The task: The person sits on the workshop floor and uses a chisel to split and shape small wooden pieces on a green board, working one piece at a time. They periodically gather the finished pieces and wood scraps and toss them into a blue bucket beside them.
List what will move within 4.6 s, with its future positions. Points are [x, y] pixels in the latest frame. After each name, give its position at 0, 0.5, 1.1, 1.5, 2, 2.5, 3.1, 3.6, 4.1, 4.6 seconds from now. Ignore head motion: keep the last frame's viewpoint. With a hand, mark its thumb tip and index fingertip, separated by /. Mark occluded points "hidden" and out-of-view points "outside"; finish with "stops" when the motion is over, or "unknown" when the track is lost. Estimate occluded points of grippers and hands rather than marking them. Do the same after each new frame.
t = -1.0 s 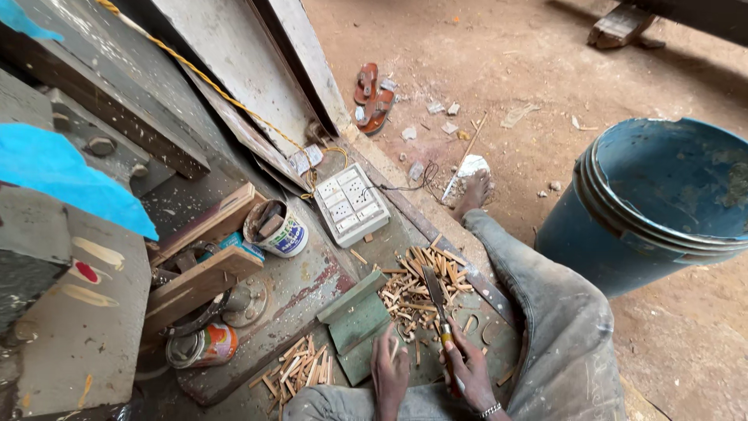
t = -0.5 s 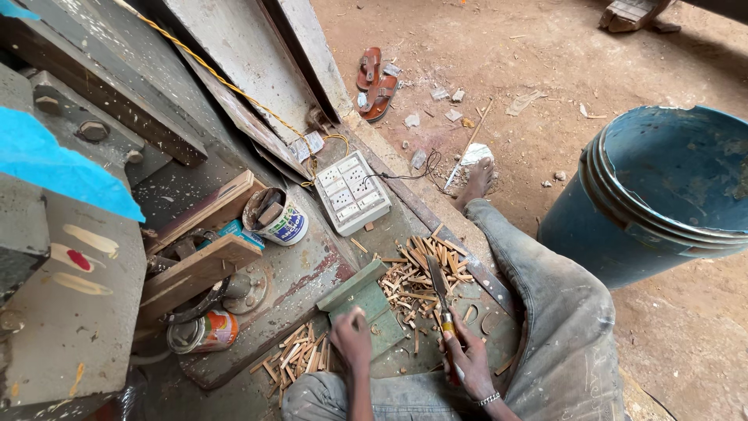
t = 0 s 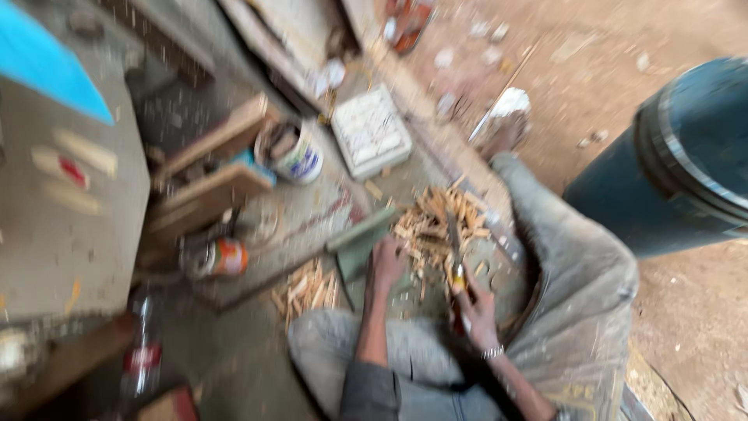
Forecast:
chisel with yellow handle: [456, 263] [443, 269] [424, 300] [429, 295] [420, 301] [423, 302] [416, 292] [408, 269] [444, 275] [402, 301]
left hand: [399, 242]/[398, 240] [382, 237]/[372, 240] [390, 276]/[387, 264] [391, 279]/[389, 256] [393, 289]/[390, 268] [398, 292]/[393, 269] [394, 286]/[387, 257] [376, 271]/[374, 245] [375, 252]/[372, 246] [313, 292]/[307, 287]
right hand: [455, 288]/[464, 262] [449, 305]/[458, 271] [437, 331]/[432, 298] [442, 328]/[439, 294] [432, 332]/[425, 303] [432, 334]/[426, 301] [426, 324]/[420, 291] [419, 294]/[416, 274] [454, 307]/[455, 280] [421, 334]/[417, 305]

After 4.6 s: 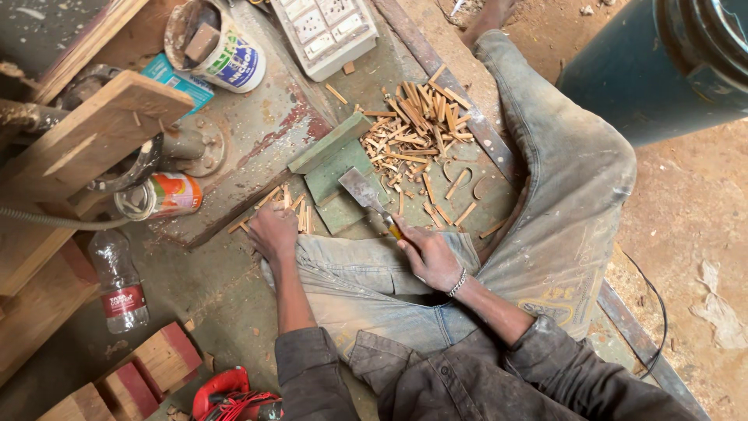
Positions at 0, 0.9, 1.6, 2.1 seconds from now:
chisel with yellow handle: [380, 213] [373, 218] [407, 191] [401, 212]
left hand: [286, 211]/[280, 207] [434, 155]/[425, 138] [350, 163]/[343, 161] [357, 190]/[357, 178]
right hand: [401, 244]/[395, 215] [398, 257]/[397, 242] [420, 225]/[420, 193] [417, 241]/[409, 213]

